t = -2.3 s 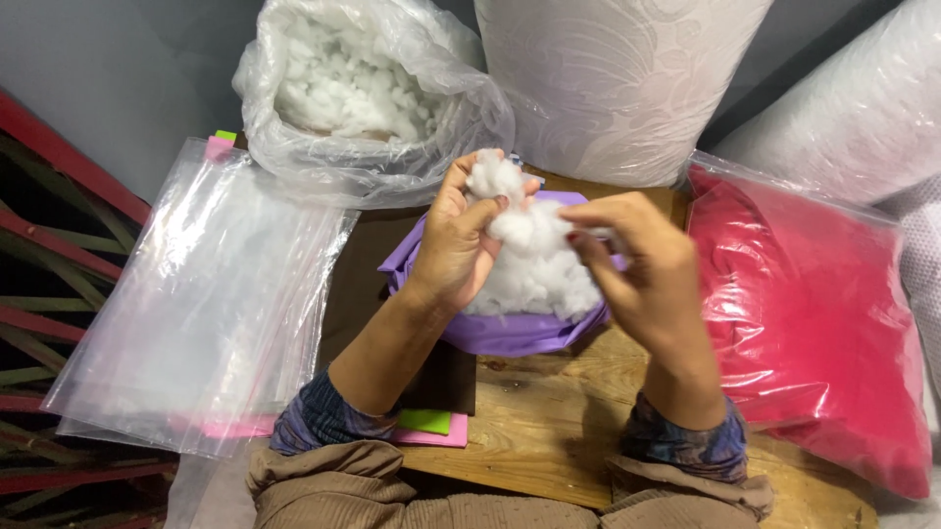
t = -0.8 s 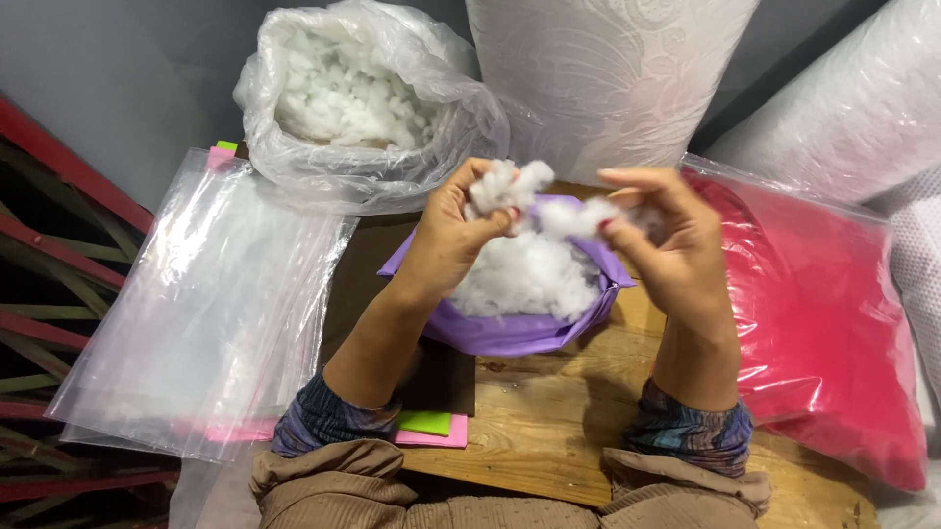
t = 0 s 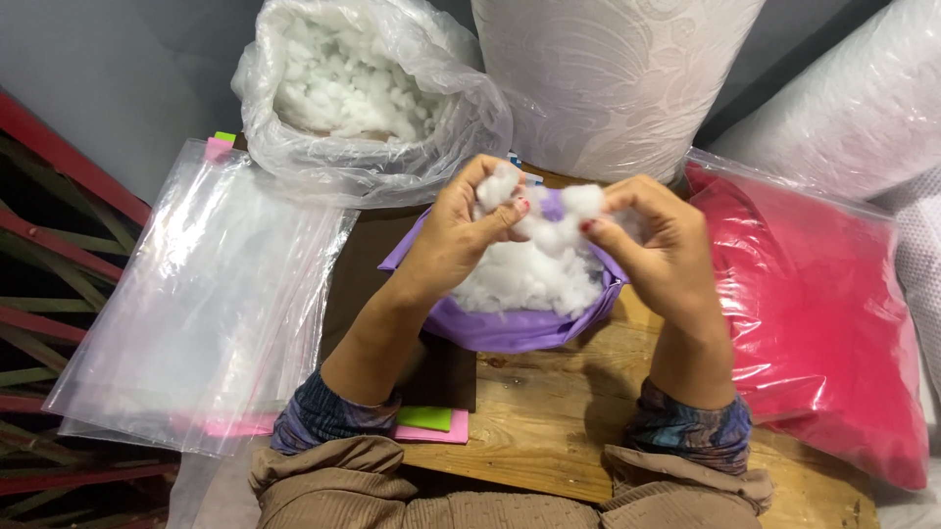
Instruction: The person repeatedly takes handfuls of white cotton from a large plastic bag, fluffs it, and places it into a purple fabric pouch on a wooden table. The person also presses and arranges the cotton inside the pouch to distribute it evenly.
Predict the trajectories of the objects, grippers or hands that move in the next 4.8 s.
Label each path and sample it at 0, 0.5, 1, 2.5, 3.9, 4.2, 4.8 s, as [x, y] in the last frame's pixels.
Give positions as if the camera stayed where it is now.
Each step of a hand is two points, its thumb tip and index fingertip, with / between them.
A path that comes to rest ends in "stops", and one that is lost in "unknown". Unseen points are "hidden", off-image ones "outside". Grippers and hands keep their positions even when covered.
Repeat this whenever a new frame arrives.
handful of white cotton: [522, 203] [529, 223] [529, 232] [533, 229] [545, 217] [513, 237] hidden
left hand: [527, 200]/[521, 178] [536, 247]/[537, 210] [528, 260]/[545, 202] [524, 254]/[536, 153] [498, 234]/[534, 165] [496, 236]/[512, 190] [497, 255]/[510, 213]
right hand: [584, 223]/[597, 220] [596, 224]/[629, 219] [545, 235]/[538, 220] [540, 246]/[555, 237] [589, 214]/[580, 196] [528, 250]/[520, 226] [546, 243]/[535, 215]

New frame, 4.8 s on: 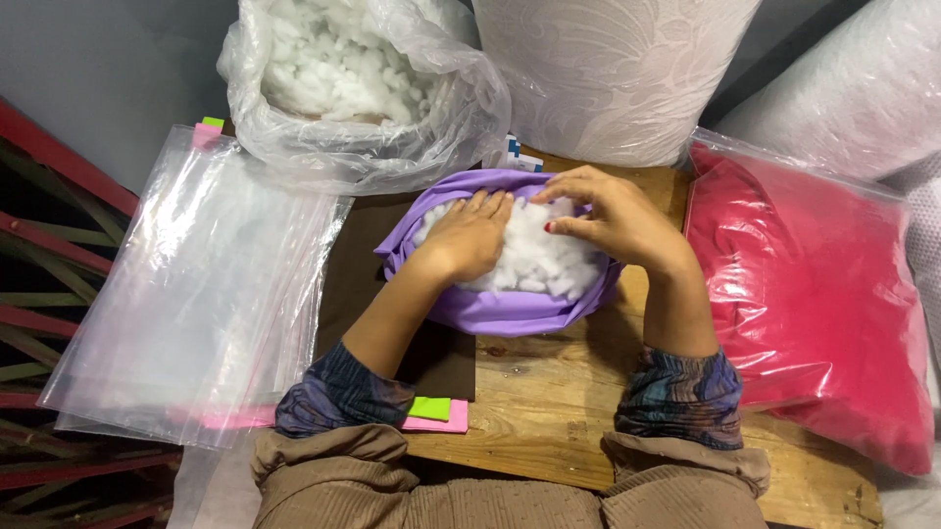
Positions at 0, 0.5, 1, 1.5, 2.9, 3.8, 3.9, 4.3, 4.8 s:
left hand: [497, 242]/[510, 198] [543, 224]/[551, 195] [496, 192]/[506, 182] [528, 241]/[523, 223] [485, 254]/[497, 206] [488, 216]/[490, 170] [455, 180]/[464, 142] [348, 96]/[335, 63] [361, 104]/[365, 106]
right hand: [547, 230]/[536, 201] [564, 211]/[563, 176] [567, 246]/[557, 204] [545, 238]/[544, 226] [531, 250]/[524, 191] [508, 222]/[504, 166] [488, 207]/[484, 143] [393, 124]/[391, 90] [416, 117]/[414, 109]

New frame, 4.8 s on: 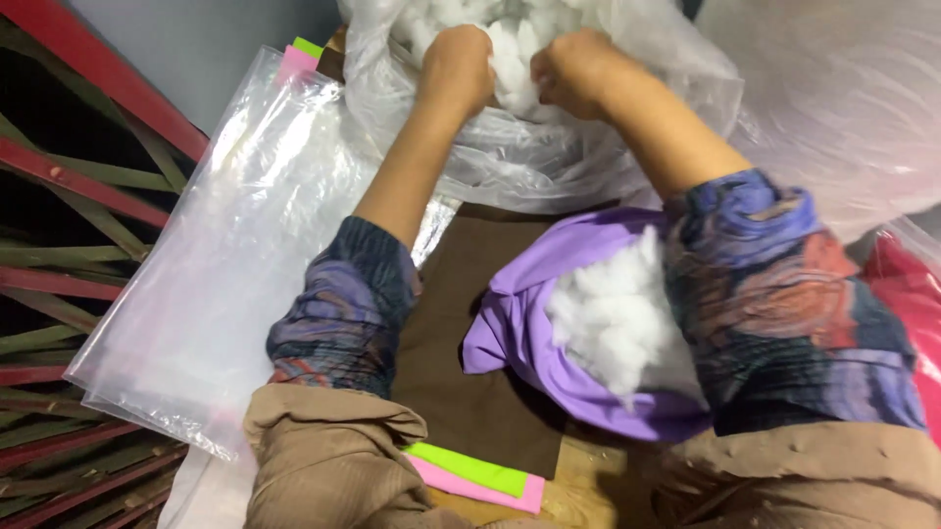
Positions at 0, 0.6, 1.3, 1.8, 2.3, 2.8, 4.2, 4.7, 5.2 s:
handful of white cotton: [512, 71] [592, 64] [912, 188] [810, 353] [786, 403] [821, 438] [807, 397] [797, 406] [784, 447]
left hand: [481, 65]/[484, 67] [587, 98]/outside [785, 298]/[746, 104] [770, 398]/[818, 307] [760, 384]/[801, 365] [764, 436]/[827, 448] [696, 360]/[773, 267] [704, 418]/[846, 330] [707, 403]/[877, 317]
right hand: [544, 99]/[542, 88] [618, 57]/[618, 48] [895, 231]/[938, 220] [762, 421]/[783, 407] [781, 488]/[877, 448] outside/[914, 458] [885, 446]/[917, 436] [807, 425]/[828, 406] [755, 494]/[828, 366]

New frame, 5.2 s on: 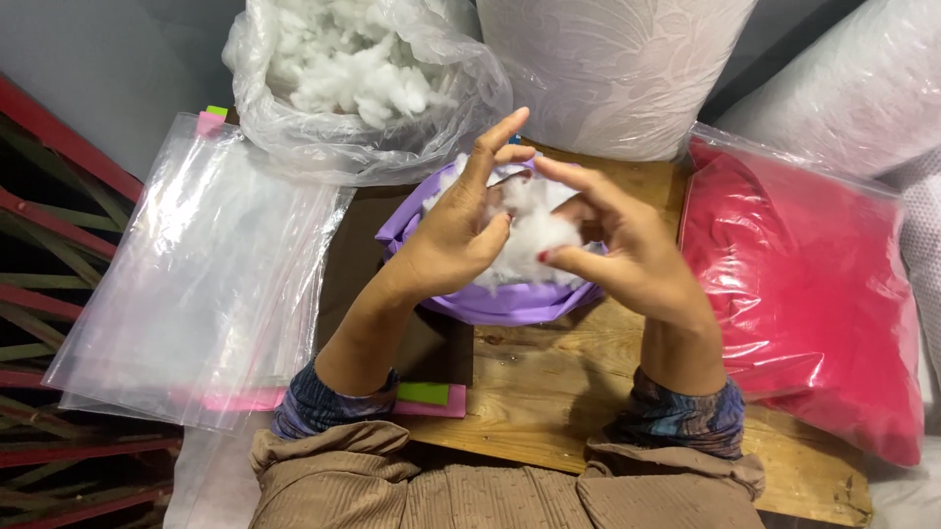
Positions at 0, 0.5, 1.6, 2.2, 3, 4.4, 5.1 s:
handful of white cotton: [538, 223] [589, 198] [519, 221] [538, 209] [522, 217] [537, 205] [517, 212]
left hand: [495, 220]/[523, 105] [482, 184]/[485, 89] [478, 223]/[485, 210] [506, 203]/[517, 192] [499, 222]/[499, 214] [508, 189]/[498, 181] [475, 181]/[479, 163]
right hand: [537, 266]/[541, 160] [614, 208]/[616, 192] [548, 230]/[532, 207] [586, 227]/[572, 211] [539, 208]/[545, 191] [592, 202]/[597, 192] [564, 199]/[560, 181]

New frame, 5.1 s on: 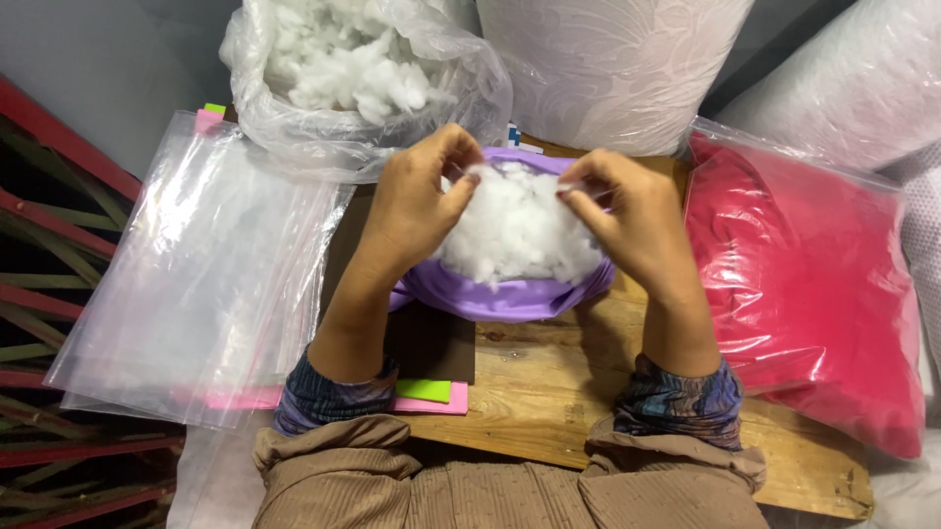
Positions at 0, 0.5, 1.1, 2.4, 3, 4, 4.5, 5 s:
large handful of white cotton: hidden hidden hidden hidden [378, 76] [415, 73] [434, 78] [389, 11]
left hand: [475, 178]/[479, 159] [492, 256]/[498, 226] [499, 258]/[507, 220] [489, 202]/[484, 167] [374, 102]/[359, 70] [367, 35]/[368, 28] [451, 123]/[400, 12] [419, 76]/outside
right hand: [565, 196]/[561, 177] [505, 249]/[496, 210] [522, 245]/[526, 200] [507, 206]/[504, 171] [432, 142]/[429, 93] [451, 35]/[455, 27] [430, 27]/[433, 16] [375, 3]/outside

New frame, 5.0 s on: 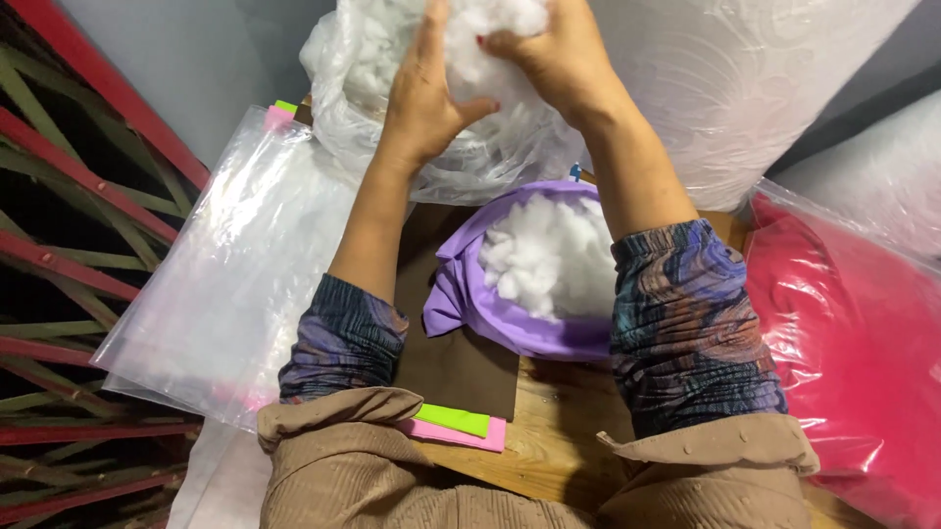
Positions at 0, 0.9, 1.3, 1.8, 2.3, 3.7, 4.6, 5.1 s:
large handful of white cotton: [488, 47] [657, 185] [585, 197] [593, 217] [592, 217] [600, 255] [573, 218] [608, 262]
left hand: [500, 109]/outside [627, 205]/[589, 130] [603, 207]/[594, 184] [619, 252]/[613, 213] [606, 260]/[609, 200] [626, 296]/[628, 276] [585, 257]/[592, 214] [591, 288]/[619, 242]
right hand: [481, 40]/[492, 0] [645, 211]/[683, 182] [571, 259]/[603, 221] [697, 249]/[743, 178] [793, 256]/[847, 218] [664, 266]/[675, 248] [633, 286]/[628, 253] [656, 268]/[653, 260]

